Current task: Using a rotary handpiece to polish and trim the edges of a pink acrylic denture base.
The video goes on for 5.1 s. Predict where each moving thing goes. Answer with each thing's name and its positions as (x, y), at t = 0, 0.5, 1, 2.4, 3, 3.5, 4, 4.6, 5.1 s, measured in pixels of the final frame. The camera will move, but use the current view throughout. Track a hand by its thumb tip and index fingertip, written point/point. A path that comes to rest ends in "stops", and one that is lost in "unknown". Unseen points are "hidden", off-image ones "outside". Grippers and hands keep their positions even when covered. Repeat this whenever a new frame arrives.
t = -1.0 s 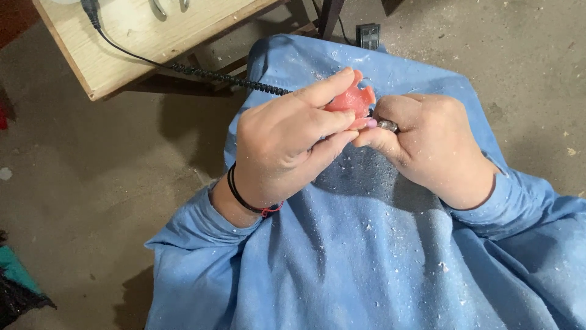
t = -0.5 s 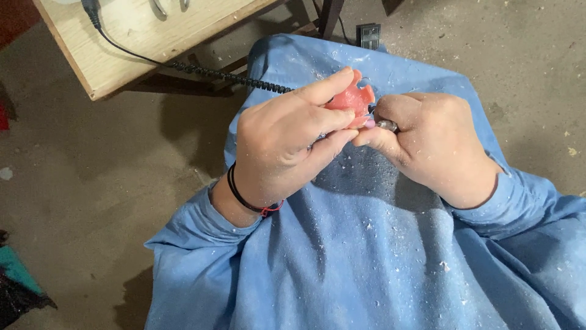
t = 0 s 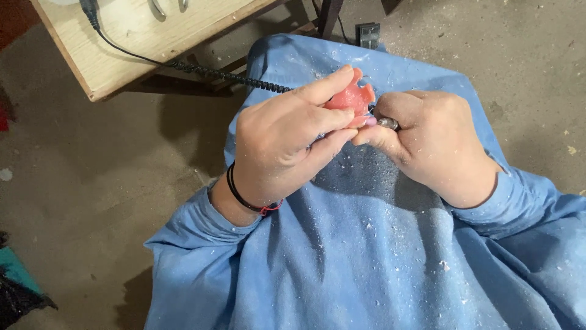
left hand: (359, 115)/(347, 120) (360, 118)/(349, 122) (355, 132)/(342, 116) (352, 123)/(338, 120) (353, 121)/(338, 119) (355, 118)/(343, 116) (351, 118)/(337, 118) (351, 119)/(337, 119) (352, 124)/(340, 127)

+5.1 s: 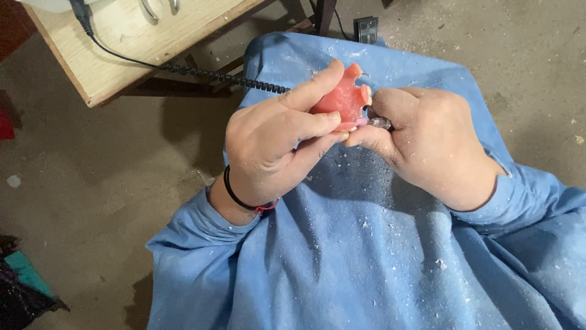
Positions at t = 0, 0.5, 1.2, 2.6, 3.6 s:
pink acrylic denture: (344, 99) (346, 100) (345, 101) (359, 121) (354, 122)
rotary handpiece with pink bur: (385, 124) (391, 122) (390, 124) (429, 109) (433, 161)
left hand: (343, 124)/(330, 126) (345, 124)/(328, 128) (343, 127)/(324, 130) (342, 128)/(340, 95) (336, 122)/(341, 122)
right hand: (352, 142)/(393, 127) (351, 142)/(399, 129) (351, 145)/(388, 123) (386, 98)/(385, 125) (365, 147)/(373, 128)

